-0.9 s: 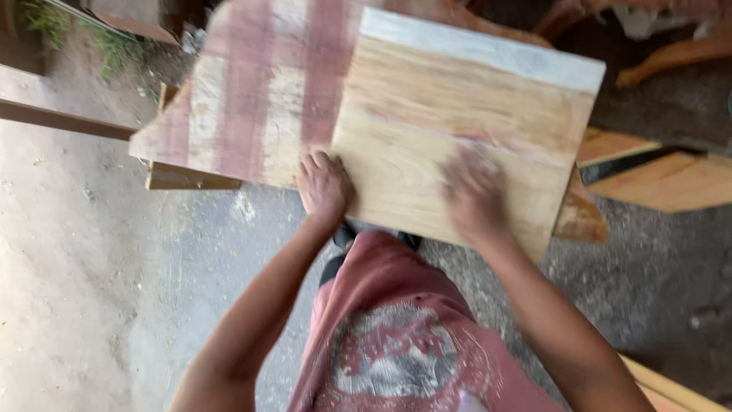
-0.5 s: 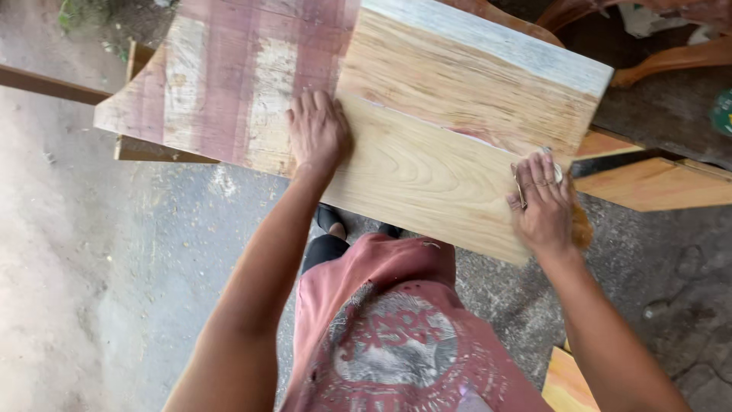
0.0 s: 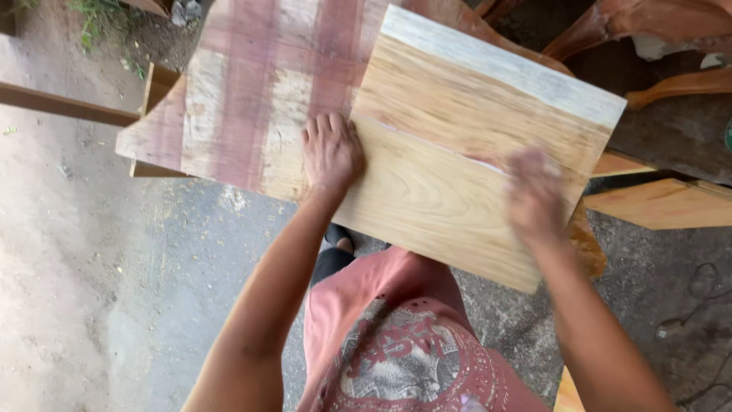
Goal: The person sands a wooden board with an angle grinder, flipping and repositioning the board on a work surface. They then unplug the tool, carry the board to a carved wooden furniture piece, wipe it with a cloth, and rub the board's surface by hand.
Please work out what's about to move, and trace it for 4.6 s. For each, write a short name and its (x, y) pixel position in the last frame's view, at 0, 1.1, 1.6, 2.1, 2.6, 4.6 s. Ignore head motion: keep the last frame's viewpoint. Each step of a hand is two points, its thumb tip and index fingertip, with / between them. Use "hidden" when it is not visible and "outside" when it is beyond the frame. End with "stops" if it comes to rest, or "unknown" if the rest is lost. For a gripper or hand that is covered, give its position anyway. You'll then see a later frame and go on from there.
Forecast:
small piece of sandpaper: (535, 174) (510, 245) (545, 246) (508, 212) (442, 174) (529, 282)
left hand: (353, 124)/(343, 127) (369, 130)/(383, 94) (369, 133)/(382, 98) (372, 136)/(381, 98) (371, 134)/(379, 97) (372, 135)/(377, 94)
right hand: (499, 175)/(498, 140) (489, 231)/(504, 210) (512, 220)/(535, 213) (490, 194)/(523, 191) (427, 168)/(459, 159) (493, 256)/(510, 249)

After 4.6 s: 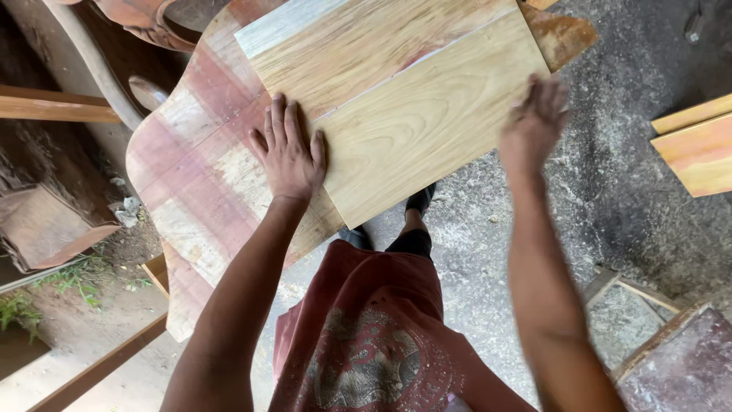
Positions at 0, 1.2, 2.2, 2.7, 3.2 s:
small piece of sandpaper: (544, 98) (572, 106) (479, 134) (502, 136) (545, 106)
right hand: (497, 112)/(503, 95) (544, 108)/(547, 84) (473, 128)/(484, 108) (478, 132)/(490, 115) (510, 117)/(535, 97)

